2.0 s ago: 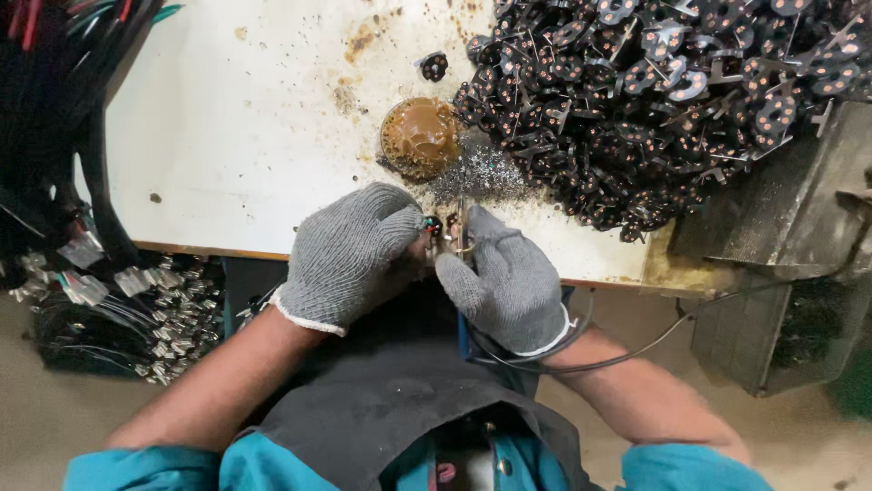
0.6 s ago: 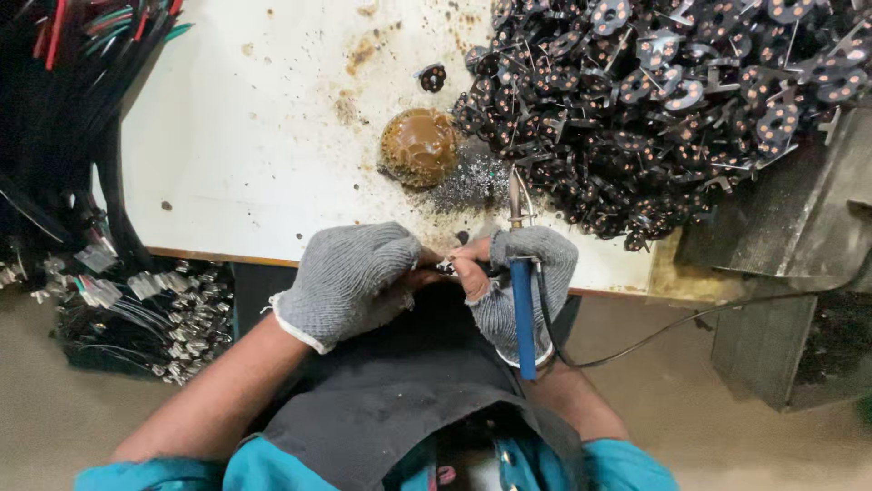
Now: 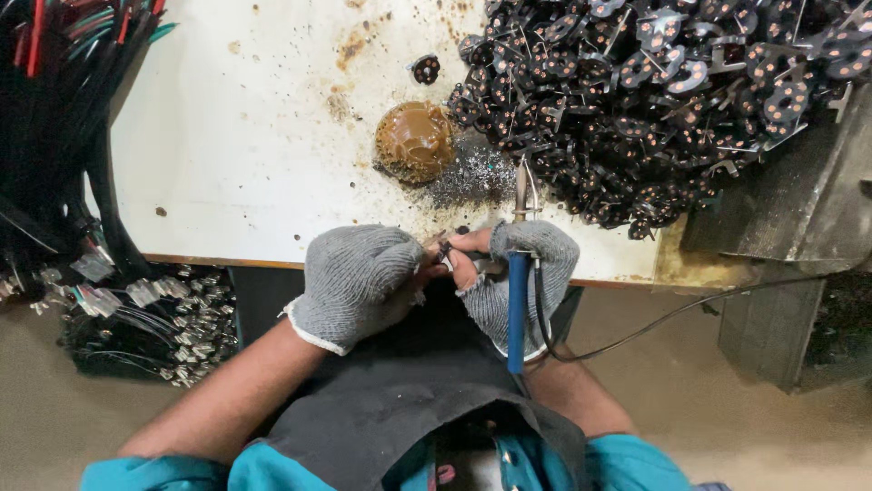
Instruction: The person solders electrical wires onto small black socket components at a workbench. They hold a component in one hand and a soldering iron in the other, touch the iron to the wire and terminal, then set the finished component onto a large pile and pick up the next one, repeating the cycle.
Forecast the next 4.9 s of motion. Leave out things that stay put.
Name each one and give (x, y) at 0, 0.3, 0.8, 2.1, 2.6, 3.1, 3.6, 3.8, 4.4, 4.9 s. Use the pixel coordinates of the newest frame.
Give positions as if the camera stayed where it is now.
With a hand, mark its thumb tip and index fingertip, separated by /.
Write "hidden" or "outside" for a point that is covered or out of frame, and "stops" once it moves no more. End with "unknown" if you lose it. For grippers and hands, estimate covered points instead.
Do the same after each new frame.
blue-handled soldering iron: (518, 267) (534, 268) (516, 301) (526, 323) (509, 286) (508, 277) (496, 274) (490, 277) (512, 280) (518, 296)
small black socket component: (444, 254) (455, 260) (442, 263) (438, 255) (409, 258) (433, 266) (427, 273) (432, 259) (439, 241) (439, 241)
black cable with colored wires: hidden hidden hidden hidden hidden hidden hidden hidden (289, 243) (373, 299)
left hand: (430, 274)/(422, 262) (449, 288)/(451, 268) (433, 304)/(434, 287) (430, 286)/(409, 292) (409, 278)/(391, 272) (417, 286)/(406, 276) (400, 297)/(409, 282) (352, 289)/(328, 262) (269, 261)/(253, 251) (421, 307)/(417, 285)
right hand: (448, 253)/(484, 237) (464, 260)/(508, 239) (457, 282)/(478, 270) (450, 293)/(470, 288) (471, 265)/(492, 255) (438, 267)/(457, 245) (423, 284)/(443, 262) (425, 272)/(458, 249) (460, 278)/(475, 253) (438, 292)/(441, 281)

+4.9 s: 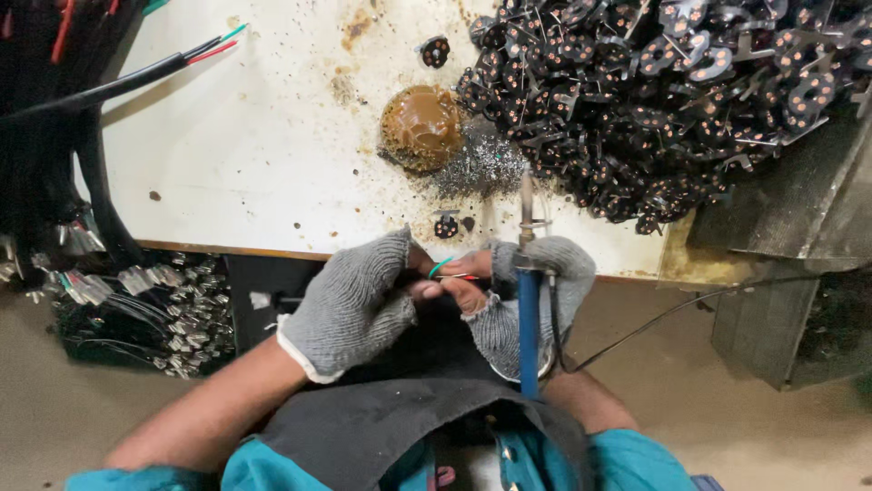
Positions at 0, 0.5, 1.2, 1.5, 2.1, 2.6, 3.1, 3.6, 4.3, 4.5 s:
blue-handled soldering iron: (527, 284) (532, 287) (524, 316) (528, 278) (529, 285) (536, 258) (514, 238) (502, 256) (511, 300) (510, 298)
black cable with colored wires: (381, 282) (385, 278) (360, 300) (376, 285) (381, 287) (318, 226) (325, 139) (331, 198) (417, 241) (417, 239)
left hand: (430, 292)/(427, 269) (414, 307)/(424, 281) (426, 313)/(435, 293) (421, 289)/(416, 281) (426, 296)/(418, 288) (387, 219)/(362, 220) (391, 135)/(364, 134) (395, 188)/(379, 189) (438, 256)/(436, 229) (440, 252)/(432, 229)
right hand: (447, 278)/(450, 266) (454, 282)/(458, 270) (440, 308)/(447, 300) (446, 290)/(462, 264) (453, 290)/(460, 281) (469, 239)/(488, 240) (450, 223)/(482, 215) (436, 258)/(472, 229) (490, 285)/(491, 265) (487, 287)/(488, 261)

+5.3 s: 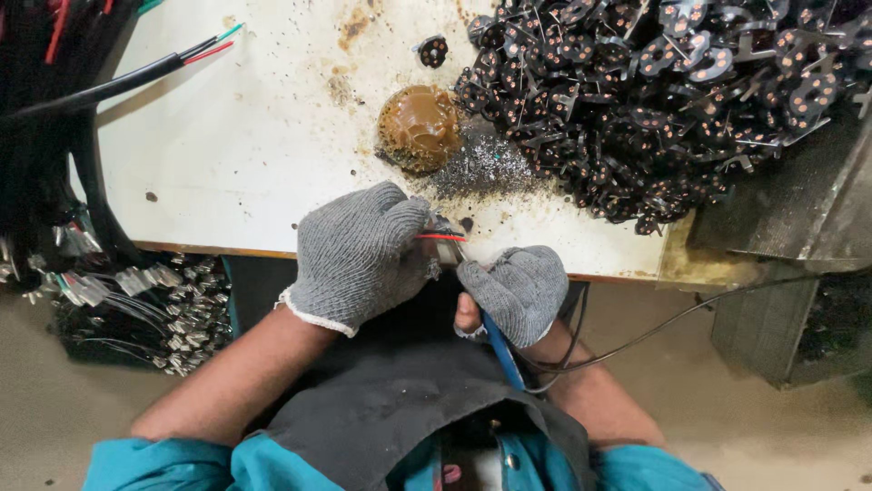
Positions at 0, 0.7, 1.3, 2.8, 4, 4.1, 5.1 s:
blue-handled soldering iron: (482, 307) (485, 311) (521, 274) (525, 270) (542, 273) (540, 275) (545, 239)
small black socket component: (439, 225) (439, 225) (439, 225) (443, 229) (437, 211) (432, 208) (360, 86)
black cable with colored wires: (406, 240) (408, 239) (405, 242) (407, 239) (408, 273) (410, 273) (317, 132)
left hand: (424, 251)/(421, 227) (429, 249)/(418, 228) (424, 253)/(418, 229) (434, 258)/(423, 225) (443, 287)/(433, 273) (442, 288)/(434, 273) (379, 127)/(354, 134)
right hand: (466, 296)/(461, 272) (466, 291)/(456, 274) (481, 271)/(496, 247) (479, 247)/(508, 220) (465, 275)/(479, 265) (461, 276)/(476, 266) (475, 226)/(531, 212)

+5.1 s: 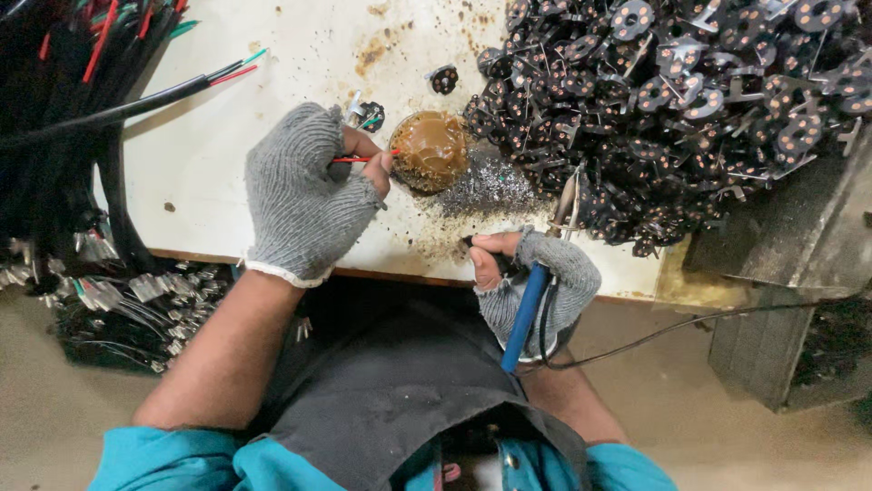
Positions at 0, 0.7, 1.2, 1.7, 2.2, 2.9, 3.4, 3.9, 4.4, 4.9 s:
blue-handled soldering iron: (541, 270) (530, 315) (495, 282) (489, 281) (481, 330) (466, 331) (466, 333) (469, 334) (510, 314) (583, 235)
small black socket component: (369, 116) (464, 286) (437, 263) (436, 257) (428, 252) (419, 250) stops
black cable with colored wires: (328, 162) (412, 324) (410, 270) (420, 267) (414, 259) stops
left hand: (387, 159)/(363, 165) (436, 357)/(433, 344) (424, 275)/(412, 261) (422, 269)/(417, 260) (415, 263)/(408, 259) (409, 267)/(404, 250) (410, 272)/(408, 249) (412, 272)/(406, 251) (412, 269)/(403, 259) (414, 265)/(403, 256)
right hand: (475, 255)/(528, 244) (460, 300)/(473, 283) (439, 275)/(453, 252) (433, 269)/(453, 253) (451, 320)/(456, 298) (449, 322)/(440, 304) (449, 324)/(441, 304) (450, 320)/(443, 303) (483, 307)/(493, 282) (540, 201)/(554, 206)

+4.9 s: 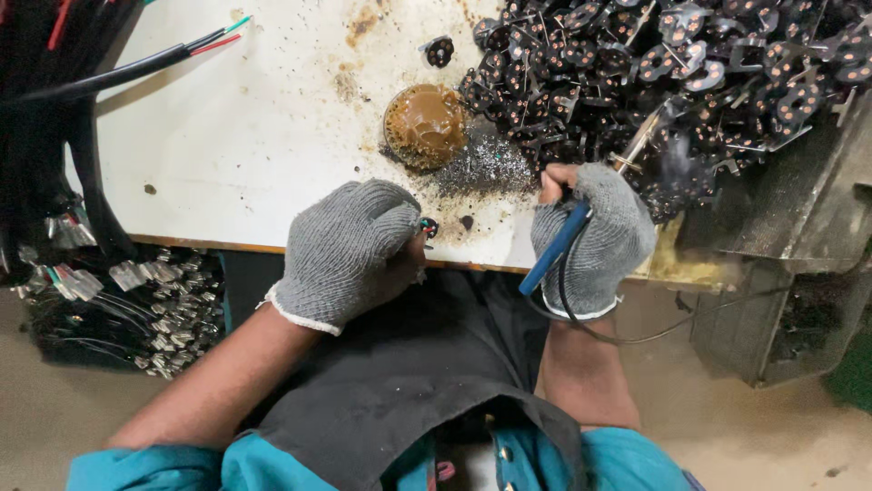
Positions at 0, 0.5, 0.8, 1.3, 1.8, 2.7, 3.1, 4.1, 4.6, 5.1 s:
blue-handled soldering iron: (590, 205) (591, 206) (564, 256) (557, 252) (541, 246) (517, 238) (538, 285) (547, 279) (541, 265) (540, 264)
small black socket component: (428, 228) (430, 222) (499, 110) hidden hidden hidden hidden hidden hidden hidden
black cable with colored wires: (414, 236) (336, 260) (372, 224) hidden hidden hidden hidden hidden hidden hidden
black cable with colored wires: (108, 79) (108, 79) (108, 79) (108, 79) (108, 79) (110, 73) (377, 282) (396, 278) stops
small black socket component: hidden (556, 182) (489, 224) (473, 227) (457, 230) (448, 226) (450, 233) stops
left hand: (420, 238)/(409, 229) (337, 285)/(330, 249) (368, 218)/(373, 194) (516, 265)/(484, 245) (445, 250)/(439, 234) (161, 87)/(149, 76) (413, 283)/(416, 274) (424, 278)/(435, 264) (434, 286)/(440, 264) (444, 287)/(438, 267)
right hand: (545, 171)/(561, 176) (547, 177)/(564, 176) (502, 227)/(547, 229) (509, 233)/(511, 224) (463, 237)/(477, 233) (458, 224)/(478, 216) (448, 297)/(500, 250) (467, 278)/(479, 267) (464, 269)/(487, 245) (460, 263)/(464, 258)

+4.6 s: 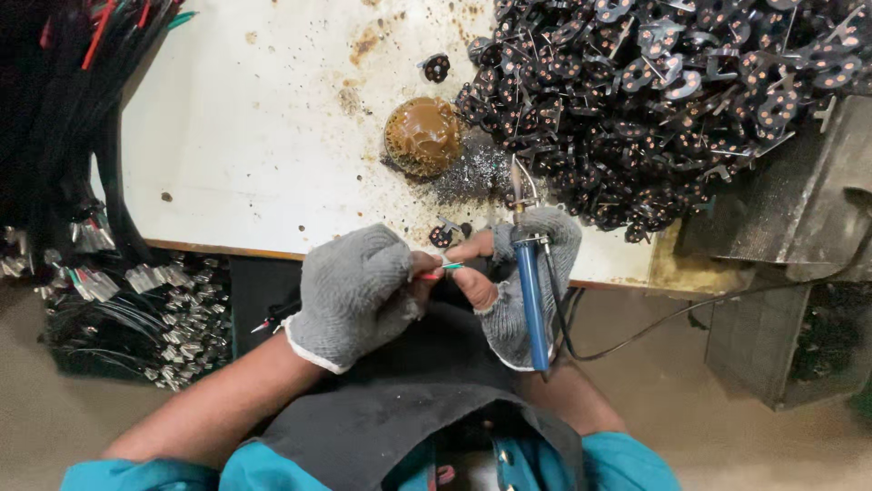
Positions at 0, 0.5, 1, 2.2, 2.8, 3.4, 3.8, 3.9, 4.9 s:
blue-handled soldering iron: (527, 265) (527, 265) (497, 245) (501, 292) (496, 299) (481, 303) (495, 305) (490, 304) (509, 295)
black cable with colored wires: (395, 280) (395, 276) (333, 143) (409, 238) stops
left hand: (424, 286)/(429, 264) (433, 287)/(427, 267) (377, 150)/(358, 148) (422, 252)/(424, 232) (426, 237)/(421, 227) stops
right hand: (453, 269)/(475, 246) (449, 263)/(454, 260) (434, 229)/(477, 223) (467, 289)/(484, 253) (474, 286)/(473, 264) (463, 295)/(457, 273) (473, 294)/(471, 267) (470, 295)/(466, 268) (476, 282)/(487, 258)

